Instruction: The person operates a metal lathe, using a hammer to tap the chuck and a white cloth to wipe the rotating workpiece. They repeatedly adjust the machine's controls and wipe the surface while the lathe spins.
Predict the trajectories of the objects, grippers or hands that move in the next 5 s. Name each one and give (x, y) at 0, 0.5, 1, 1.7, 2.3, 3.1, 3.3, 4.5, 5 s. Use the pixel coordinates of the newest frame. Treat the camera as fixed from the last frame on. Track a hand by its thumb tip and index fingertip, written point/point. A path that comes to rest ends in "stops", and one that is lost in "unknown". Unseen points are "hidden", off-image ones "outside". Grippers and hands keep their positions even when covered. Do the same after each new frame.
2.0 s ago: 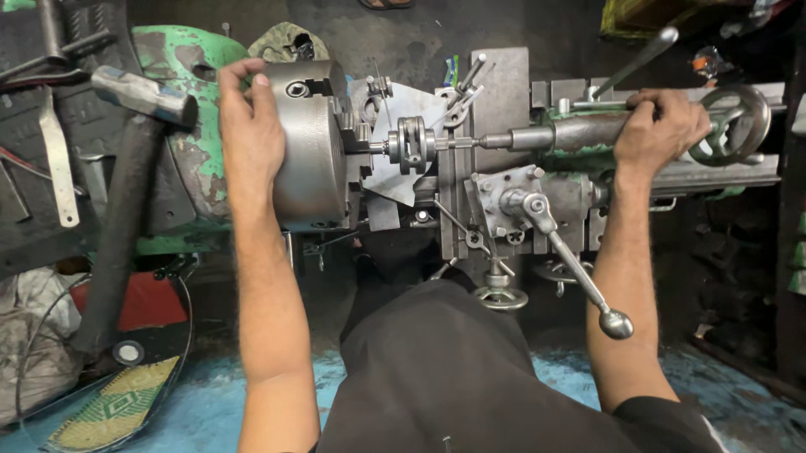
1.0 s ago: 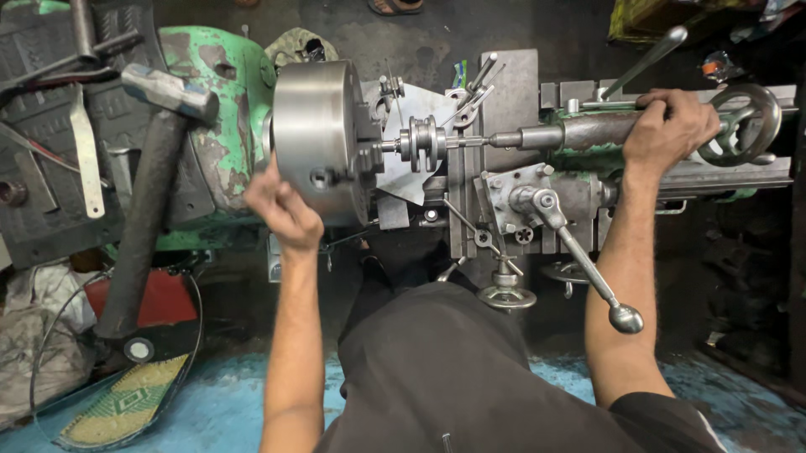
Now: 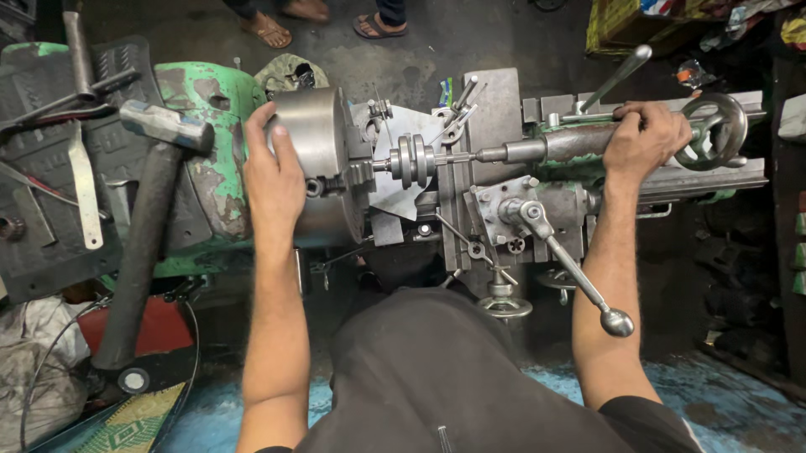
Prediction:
sledge hammer with metal handle: (149, 204) (149, 204) (149, 204) (149, 204) (149, 204) (149, 204) (149, 204) (149, 204) (318, 209)
round steel lathe chuck: (315, 166) (312, 165) (312, 164) (312, 166) (309, 167) (314, 167) (318, 167) (309, 183) (309, 183)
left hand: (278, 126)/(267, 104) (287, 233)/(284, 243) (293, 247)/(281, 235) (281, 120)/(270, 106) (274, 170)/(250, 149) (327, 258)/(302, 245) (322, 237)/(305, 222) (280, 289)/(279, 288) (150, 230)/(137, 219)
right hand: (635, 116)/(620, 118) (637, 120)/(622, 118) (640, 119)/(621, 120) (639, 118)/(621, 119) (641, 118)/(625, 116) (642, 117)/(624, 117) (640, 115)/(623, 114) (190, 288)/(180, 284) (359, 322)/(363, 301)

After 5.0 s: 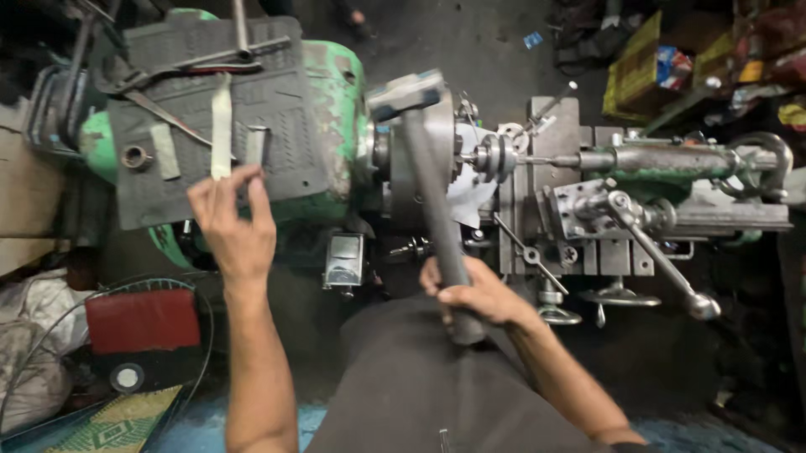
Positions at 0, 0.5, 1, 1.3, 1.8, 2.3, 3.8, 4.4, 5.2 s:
sledge hammer with metal handle: (428, 176) (714, 266) (617, 201) (624, 193) outside (723, 265) (299, 158) stops
short steel wedge: (256, 148) (252, 131) (497, 144) (500, 151) (505, 149) (510, 154) (251, 159) stops
tailstock handwheel: (759, 167) (759, 167) (759, 167) (759, 167) (759, 167) (759, 167) (759, 167) (743, 167) (753, 175)
left hand: (259, 183)/(254, 170) (262, 139)/(222, 103) (479, 148)/(476, 120) (493, 153)/(492, 133) (493, 157)/(506, 135) (501, 164)/(509, 144) (223, 216)/(220, 211) (346, 262)/(317, 256) (346, 280)/(304, 259)
right hand: (439, 296)/(439, 279) (602, 311)/(610, 256) (579, 234)/(584, 204) (589, 221)/(586, 191) outside (729, 237)/(669, 243) (606, 178)/(602, 161) (749, 148)/(764, 153) (682, 145)/(713, 145)

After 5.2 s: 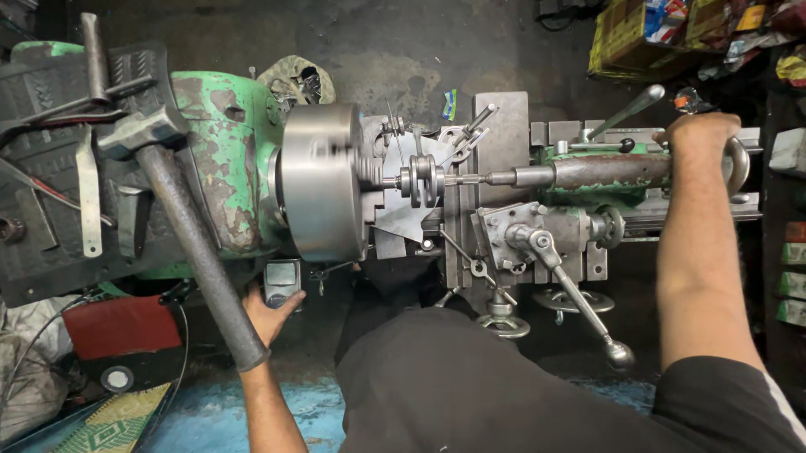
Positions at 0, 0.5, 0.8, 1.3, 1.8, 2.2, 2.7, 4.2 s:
left hand: (300, 292)/(257, 272) (307, 286)/(263, 277) (308, 285)/(265, 275) (309, 281)/(275, 266) (310, 157)/(309, 128) (292, 118)/(286, 97) (327, 250)/(313, 251) (291, 153)/(279, 131)
right hand: (651, 130)/(684, 128) (717, 131)/(743, 114) (739, 177)/(739, 173) (746, 144)/(740, 146) (640, 147)/(640, 135) (639, 148)/(631, 144) (639, 150)/(629, 149) (637, 146)/(630, 138)

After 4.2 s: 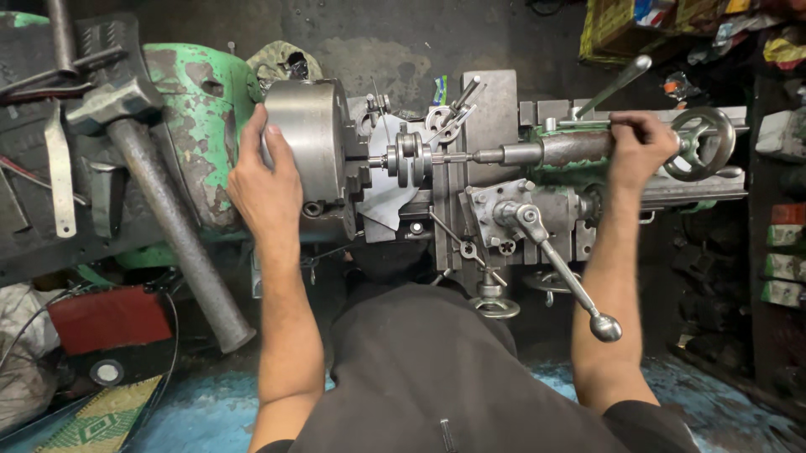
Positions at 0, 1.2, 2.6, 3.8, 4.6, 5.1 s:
sledge hammer with metal handle: (159, 196) (234, 201) (459, 225) (130, 177) (122, 198) (122, 198)
round steel lathe chuck: (309, 161) (335, 151) (323, 162) (309, 162) stops
left hand: (273, 130)/(261, 108) (305, 183)/(281, 145) (304, 170)/(294, 154) (152, 270)/(121, 268) (277, 282)/(248, 274) (294, 284)/(263, 262)
right hand: (625, 124)/(618, 116) (283, 275)/(277, 250) (447, 198)/(447, 197) (741, 111)/(741, 101) (630, 125)/(634, 112) (631, 125)/(619, 120)

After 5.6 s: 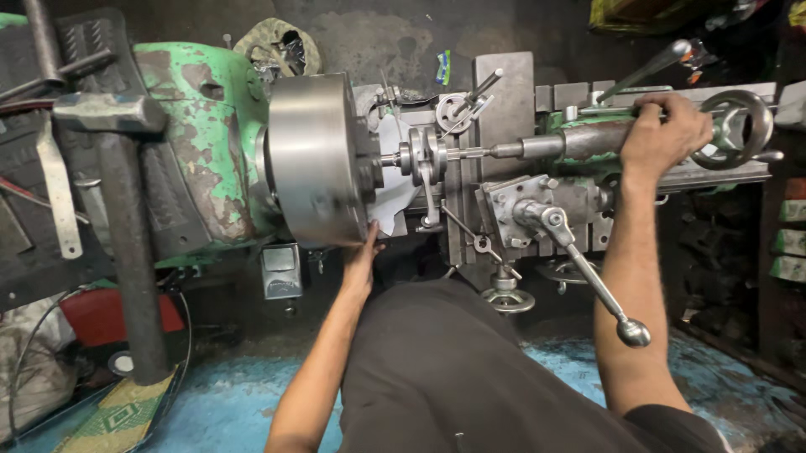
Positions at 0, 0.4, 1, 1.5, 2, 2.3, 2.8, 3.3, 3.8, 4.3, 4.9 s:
white sheet of cloth or paper: (392, 179) (396, 180) (427, 168) (425, 167) (426, 160) stops
left hand: (375, 226)/(364, 221) (381, 224)/(363, 222) (425, 217)/(429, 217) (426, 218)/(429, 218) (436, 268)/(432, 256) (303, 99)/(280, 73) (283, 228)/(279, 240) (309, 244)/(277, 226) (280, 65)/(262, 55) (269, 149)/(252, 164) (335, 244)/(318, 239)

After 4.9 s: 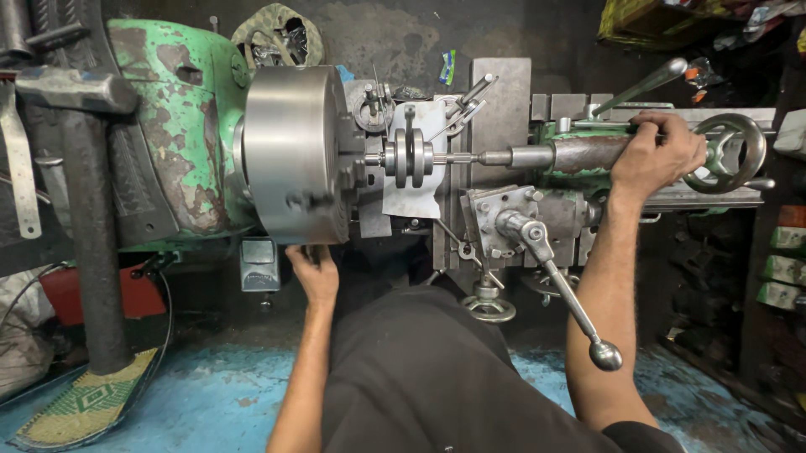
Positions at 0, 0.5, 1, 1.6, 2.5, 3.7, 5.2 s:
sledge hammer with metal handle: (91, 193) (91, 193) (91, 193) (91, 193) (91, 193) (462, 235) (123, 184)
round steel lathe chuck: (297, 155) (295, 155) (291, 153) (295, 150) (322, 138) (311, 144) (305, 165)
left hand: (321, 239)/(303, 233) (282, 237)/(263, 223) (263, 193)/(270, 199) (253, 189)/(270, 207) (302, 220)/(299, 201) (293, 223)/(299, 187) (194, 292)/(127, 242)
right hand: (649, 129)/(636, 123) (649, 128)/(635, 121) (645, 126)/(634, 120) (641, 125)/(632, 121) (217, 312)/(211, 278) (449, 249)/(483, 189) (779, 169)/outside

